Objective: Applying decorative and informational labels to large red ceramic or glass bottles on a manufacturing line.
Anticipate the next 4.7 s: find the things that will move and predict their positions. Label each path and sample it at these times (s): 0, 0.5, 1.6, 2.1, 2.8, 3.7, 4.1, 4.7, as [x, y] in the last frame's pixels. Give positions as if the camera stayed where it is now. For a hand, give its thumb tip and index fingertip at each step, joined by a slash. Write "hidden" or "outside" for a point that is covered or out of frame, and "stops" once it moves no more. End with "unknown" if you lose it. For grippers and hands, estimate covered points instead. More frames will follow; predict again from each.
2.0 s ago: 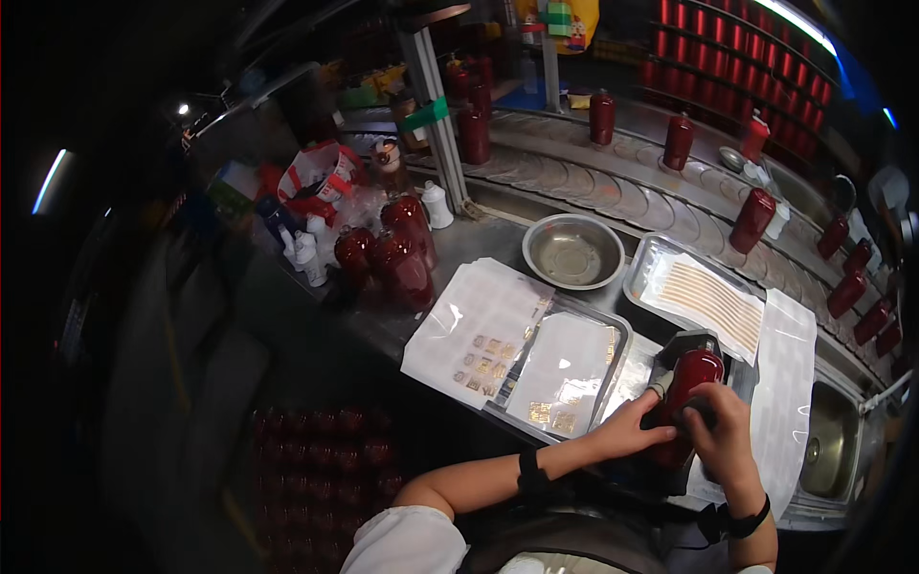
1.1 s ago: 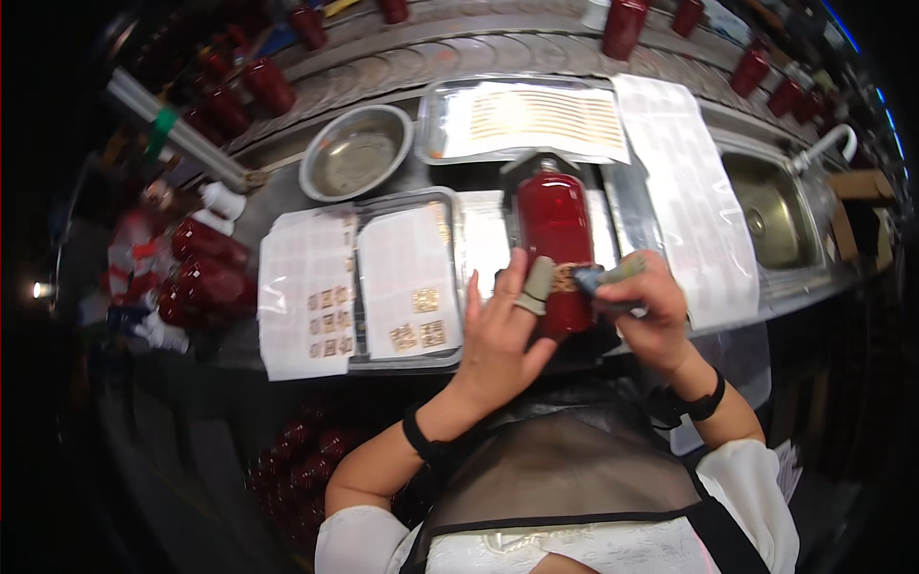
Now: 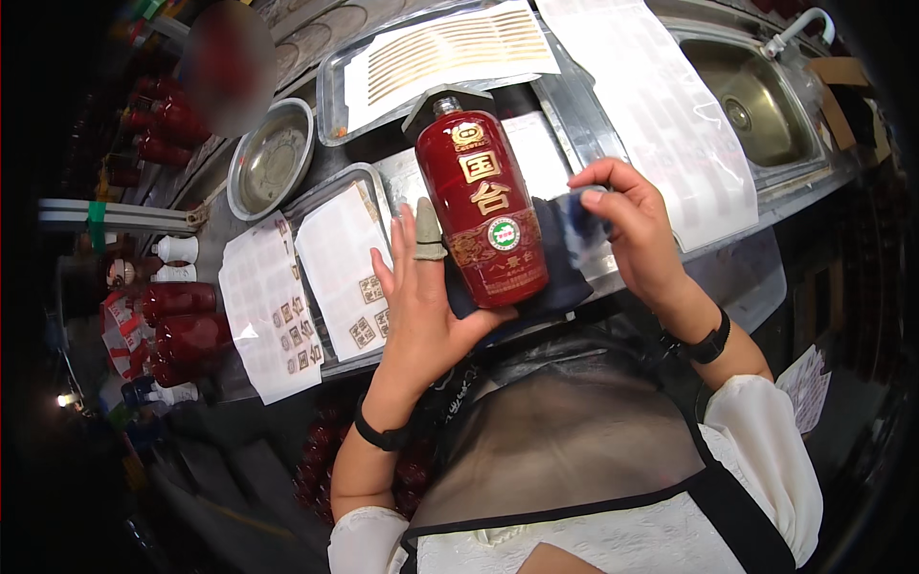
blue rubber scraper: [584, 227] hidden hidden hidden [601, 242] [556, 234] [573, 227] [557, 266]
left hand: [509, 306]/[434, 208] [515, 309]/[412, 194] [491, 244]/[428, 189] [473, 247]/[421, 187] [474, 246]/[413, 181] [496, 229]/[446, 186] [489, 227]/[437, 178] [488, 281]/[443, 200]
right hand: [586, 190]/[579, 192] [555, 223]/[544, 215] [532, 219]/[521, 212] [524, 235]/[527, 215] [586, 182]/[576, 185] [550, 220]/[561, 197] [573, 210]/[577, 196] [548, 269]/[553, 250]

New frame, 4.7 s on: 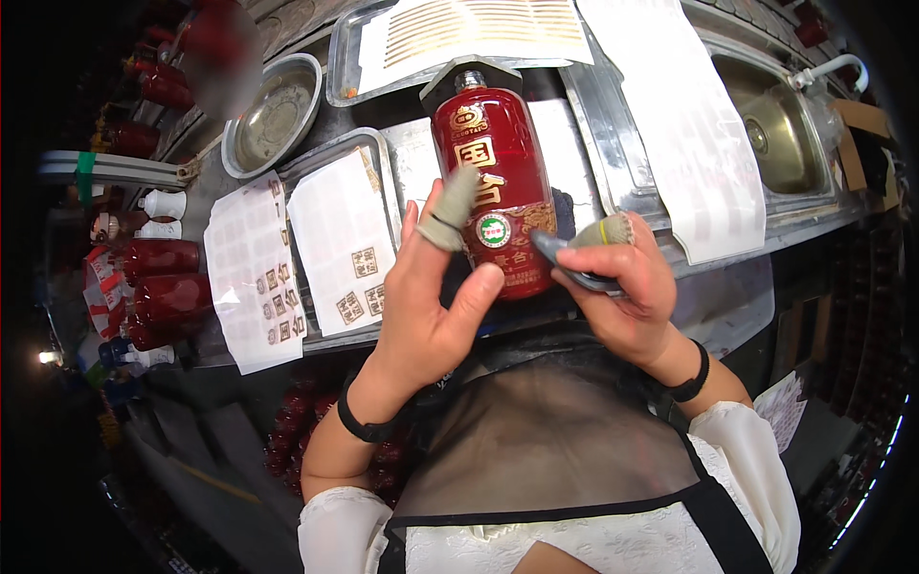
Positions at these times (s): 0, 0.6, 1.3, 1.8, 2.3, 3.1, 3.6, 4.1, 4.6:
blue rubber scraper: [573, 264] [602, 231] [546, 307] [579, 232] [519, 290] [618, 253] [617, 183] [613, 134] [608, 100]
left hand: [498, 271]/[461, 178] [528, 306]/[525, 240] [506, 299]/[482, 211] [499, 284]/[472, 206] [506, 290]/[454, 193] [506, 287]/[501, 208] [507, 284]/[467, 195] [516, 301]/[463, 200] [397, 217]/[352, 153]
right hand: [561, 266]/[571, 247] [588, 239]/[600, 218] [564, 329]/[545, 322] [571, 250]/[566, 215] [543, 301]/[523, 296] [613, 201]/[602, 189] [537, 279]/[511, 257] [617, 193]/[611, 180] [584, 55]/[586, 65]

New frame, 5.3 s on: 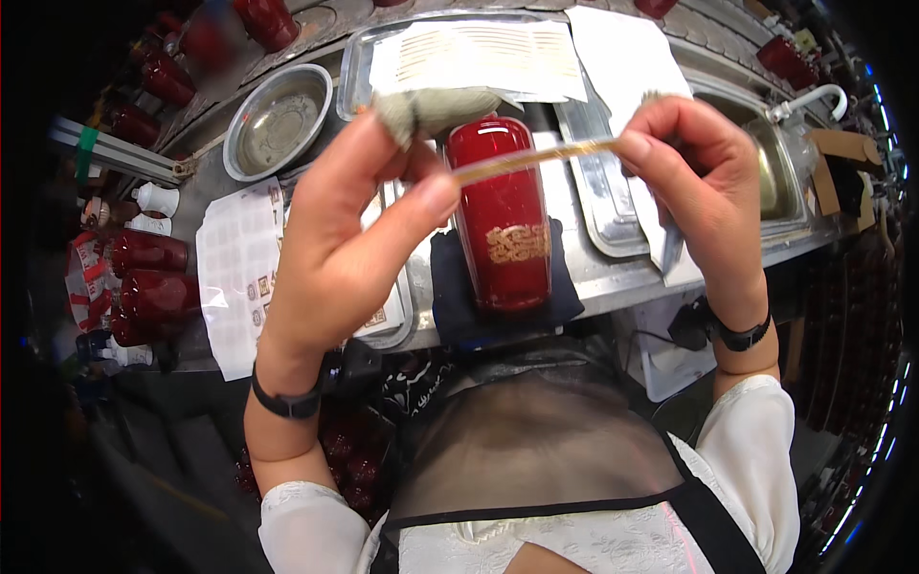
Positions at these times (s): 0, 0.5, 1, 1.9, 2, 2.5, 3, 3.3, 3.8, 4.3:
blue rubber scraper: [671, 244] [629, 314] [598, 356] [583, 348] [583, 348] [576, 348] hidden hidden hidden hidden
thin gold decal strip: [531, 156] [523, 249] [517, 307] [518, 301] [519, 299] [520, 300] [512, 302] [504, 303] [523, 301] [510, 301]
left hand: [460, 188]/[462, 94] [547, 343]/[554, 326] [476, 309]/[462, 247] [498, 301]/[453, 222] unknown
right hand: [622, 143]/[622, 147] [596, 299]/[577, 273] [552, 313]/[564, 308] [537, 297]/[564, 298] [538, 294]/[565, 298] [526, 297]/[564, 292] stops

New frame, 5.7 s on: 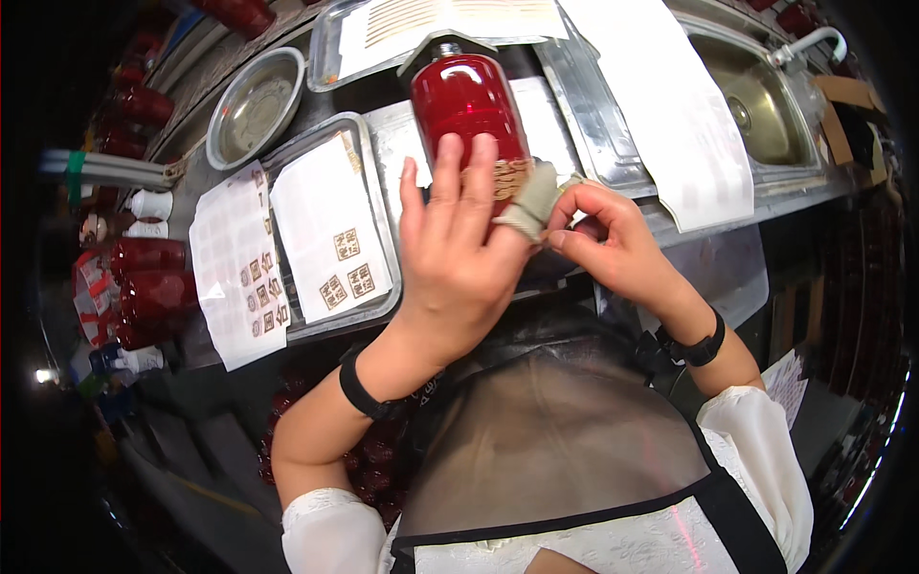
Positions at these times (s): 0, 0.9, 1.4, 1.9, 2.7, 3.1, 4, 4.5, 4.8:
thin gold decal strip: [540, 244] [532, 241] [510, 247] [523, 243] [517, 246] [526, 242] [517, 245] [546, 235] [529, 245]
left hand: [517, 245]/[530, 186] [480, 283]/[501, 241] [496, 250]/[477, 172] [473, 291]/[480, 246] [486, 269]/[478, 214] [481, 277]/[494, 241] [470, 290]/[462, 247] [499, 264]/[516, 235] [510, 246]/[506, 190]

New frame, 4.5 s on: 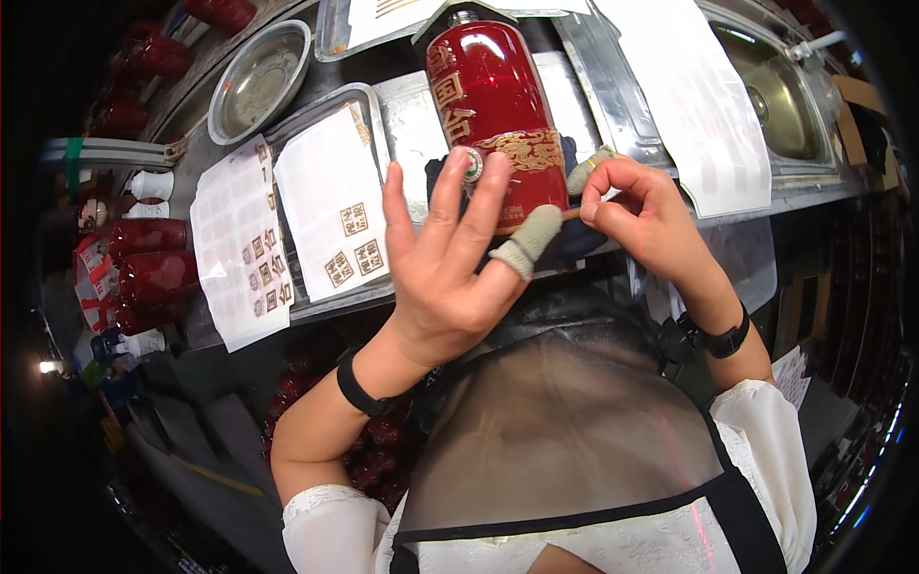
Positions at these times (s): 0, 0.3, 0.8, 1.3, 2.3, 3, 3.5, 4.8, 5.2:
thin gold decal strip: [566, 215] [547, 225] [537, 225] [562, 215] [555, 217] [530, 225] hidden [516, 227] [522, 229]
left hand: [515, 244]/[536, 214] [527, 225]/[526, 165] [490, 264]/[495, 227] [539, 222]/[546, 179] [509, 247]/[532, 221] [494, 270]/[489, 229] [537, 222]/[554, 188] [519, 254]/[535, 217] [507, 230]/[486, 156]
right hand: [585, 209]/[590, 210] [578, 216]/[580, 216] [582, 210]/[586, 215] [578, 211]/[581, 213] [579, 206]/[585, 212] [573, 212]/[581, 216] [574, 208]/[579, 209] [561, 211]/[572, 181] [564, 233]/[573, 185]

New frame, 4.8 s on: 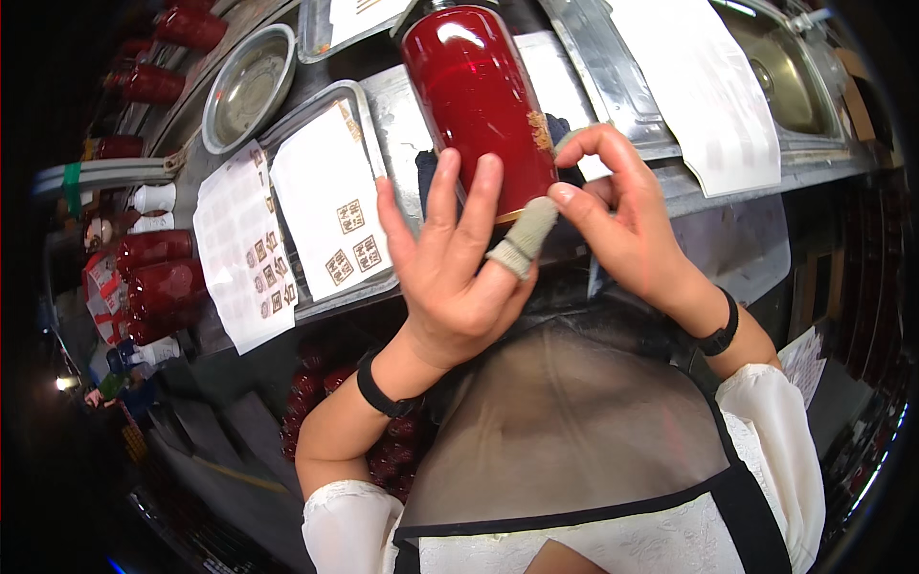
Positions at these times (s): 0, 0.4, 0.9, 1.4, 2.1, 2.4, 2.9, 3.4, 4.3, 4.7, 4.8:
blue rubber scraper: hidden [596, 295] [574, 276] [578, 282] hidden hidden hidden hidden hidden hidden hidden
thin gold decal strip: [510, 217] [516, 219] [537, 209] [542, 206] [546, 201] [519, 215] [544, 203] [534, 207] [516, 215] stops
left hand: [516, 244]/[528, 205] [502, 219]/[471, 146] [492, 261]/[488, 214] [497, 254]/[498, 217] [498, 240]/[493, 177] [491, 227]/[482, 157] [495, 216]/[468, 122] [496, 231]/[448, 135] [356, 218]/[308, 213] [335, 230]/[285, 232] [334, 229]/[283, 231]
right hand: [556, 197]/[566, 166] [559, 220]/[566, 170] [519, 218]/[559, 155] [536, 208]/[555, 161] [570, 260]/[552, 243] [581, 257]/[563, 243] [561, 263]/[529, 244] [561, 263]/[533, 245] [625, 189]/[619, 177] stops

